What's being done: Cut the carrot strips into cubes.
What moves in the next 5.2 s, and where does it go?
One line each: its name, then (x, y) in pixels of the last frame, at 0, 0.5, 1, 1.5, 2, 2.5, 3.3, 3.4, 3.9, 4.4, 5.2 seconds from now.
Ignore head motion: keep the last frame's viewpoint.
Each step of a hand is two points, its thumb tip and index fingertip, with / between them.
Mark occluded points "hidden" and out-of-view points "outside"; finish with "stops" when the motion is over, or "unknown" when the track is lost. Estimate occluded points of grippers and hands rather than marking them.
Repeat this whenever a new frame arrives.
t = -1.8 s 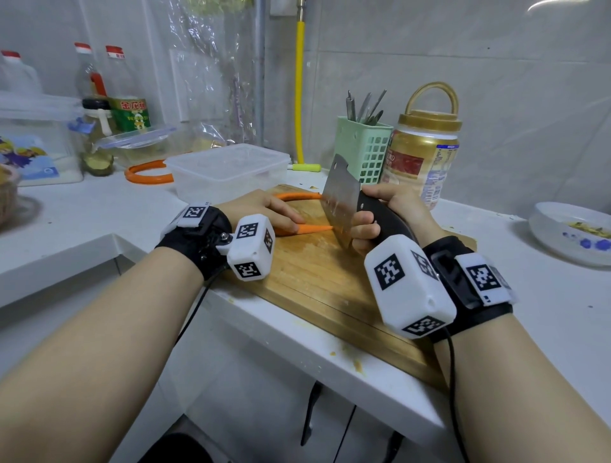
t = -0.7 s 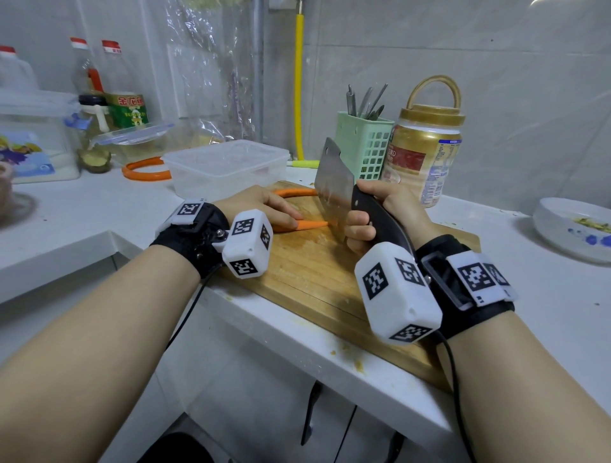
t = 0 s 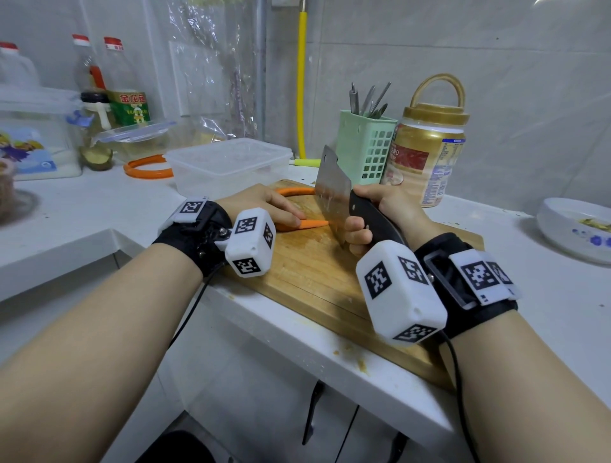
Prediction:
steel cleaver with black handle: (339, 193) (342, 193) (338, 189) (333, 191) (331, 194) (339, 189) (328, 193) (326, 193) (326, 195) (336, 187) (323, 191)
right hand: (348, 191)/(346, 207) (351, 189)/(348, 206) (353, 185)/(353, 205) (343, 188)/(341, 206) (338, 188)/(338, 204) (351, 184)/(350, 202) (339, 189)/(334, 206) (336, 188)/(333, 204) (334, 189)/(333, 205) (349, 182)/(349, 199) (334, 186)/(332, 205)

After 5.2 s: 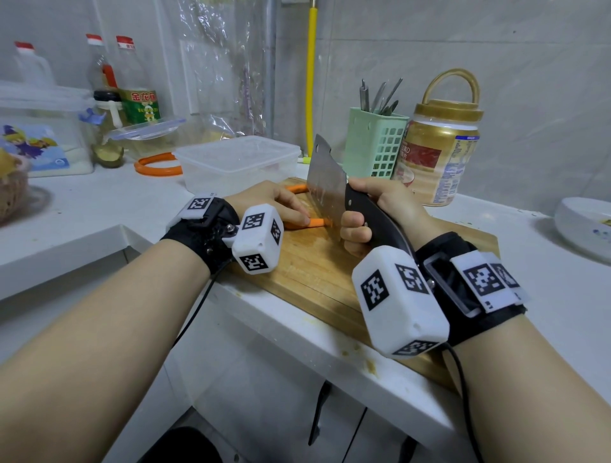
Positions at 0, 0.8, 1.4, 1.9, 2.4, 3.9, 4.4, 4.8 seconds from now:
right hand: (343, 183)/(341, 202) (336, 186)/(332, 202) (355, 181)/(359, 203) (352, 181)/(353, 203) (352, 185)/(352, 205) (334, 214)/(327, 208) (332, 191)/(343, 206) (342, 180)/(350, 195)

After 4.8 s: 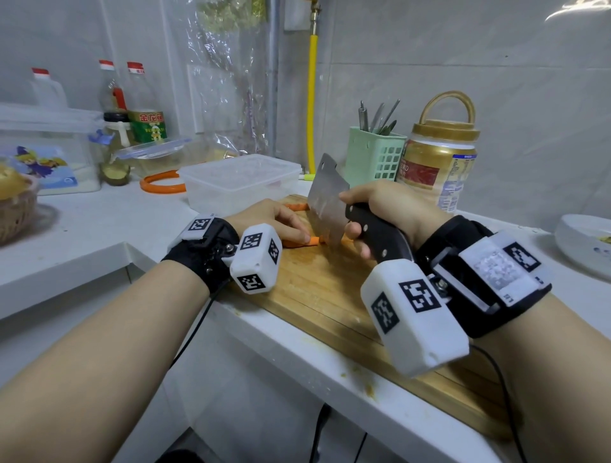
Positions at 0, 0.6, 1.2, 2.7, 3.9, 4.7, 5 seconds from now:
steel cleaver with black handle: (331, 203) (327, 209) (321, 209) (349, 197) (339, 213) (341, 214) (346, 210)
orange carrot strip: (310, 242) (310, 242) (310, 241) (323, 246) (318, 240) stops
left hand: (309, 240)/(309, 238) (309, 240)/(309, 238) (310, 241)/(308, 240) (321, 253)/(322, 243) (316, 243)/(317, 238) stops
right hand: (340, 200)/(347, 215) (332, 208)/(344, 223) (328, 213)/(340, 232) (364, 200)/(366, 221) (354, 212)/(357, 225) (354, 214)/(350, 233) (359, 208)/(357, 226)

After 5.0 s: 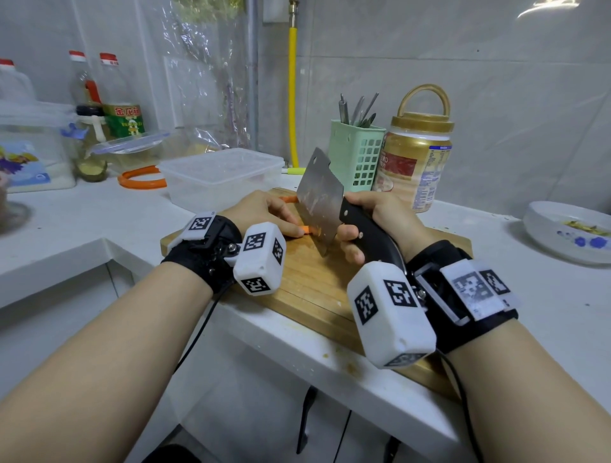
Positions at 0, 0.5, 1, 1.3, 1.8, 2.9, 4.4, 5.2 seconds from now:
steel cleaver with black handle: (326, 199) (321, 200) (310, 198) (309, 201) (326, 200) (312, 200) (318, 199) (303, 201)
right hand: (339, 197)/(337, 215) (335, 198)/(332, 217) (324, 197)/(320, 208) (319, 202)/(315, 206) (341, 195)/(340, 210) (324, 196)/(322, 204) (335, 195)/(334, 213) (314, 200)/(308, 209)

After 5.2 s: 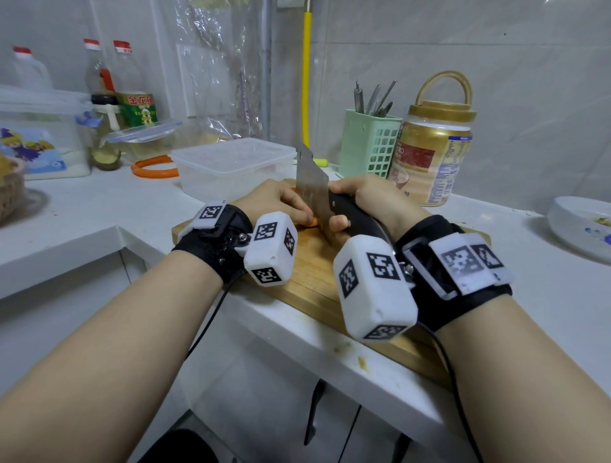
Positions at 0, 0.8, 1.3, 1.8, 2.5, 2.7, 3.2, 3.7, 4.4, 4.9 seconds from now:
steel cleaver with black handle: (316, 191) (333, 188) (328, 188) (328, 189) (329, 195) (335, 191) (329, 186) (319, 188) (324, 194) (327, 186)
right hand: (327, 190)/(321, 200) (351, 183)/(347, 199) (348, 183)/(346, 199) (345, 184)/(342, 200) (347, 189)/(343, 202) (354, 186)/(349, 198) (346, 183)/(344, 200) (333, 186)/(328, 203) (342, 188)/(337, 201) (348, 183)/(346, 200)

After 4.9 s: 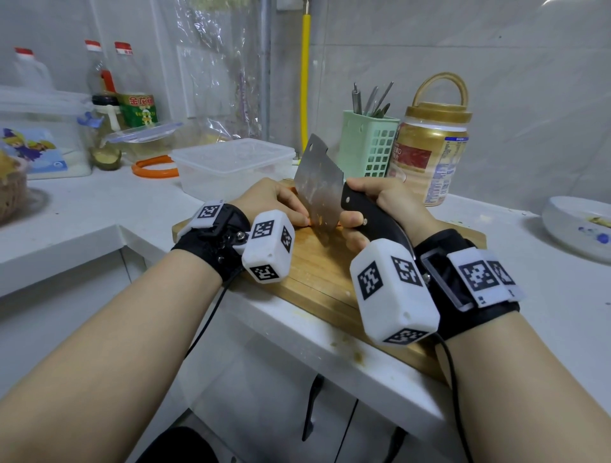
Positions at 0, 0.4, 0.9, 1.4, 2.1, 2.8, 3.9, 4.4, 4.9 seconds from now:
steel cleaver with black handle: (325, 185) (320, 187) (313, 186) (312, 191) (317, 196) (356, 189) (365, 180) (361, 182) (353, 181)
orange carrot strip: hidden hidden hidden hidden hidden (303, 188) (309, 191) (291, 198) (294, 215)
thin orange carrot strip: hidden hidden hidden hidden hidden hidden (307, 184) (294, 185) (294, 185)
left hand: (308, 224)/(306, 221) (309, 223)/(307, 220) (306, 222)/(306, 219) (302, 222)/(298, 213) (278, 188)/(284, 190) (274, 191)/(283, 187) (282, 197)/(285, 192) (269, 207)/(271, 205) (278, 222)/(274, 215)
right hand: (345, 182)/(343, 199) (336, 184)/(331, 204) (326, 186)/(328, 201) (328, 187)/(325, 200) (338, 190)/(337, 206) (369, 183)/(367, 191) (375, 175)/(367, 191) (372, 177)/(364, 192) (363, 180)/(358, 195)

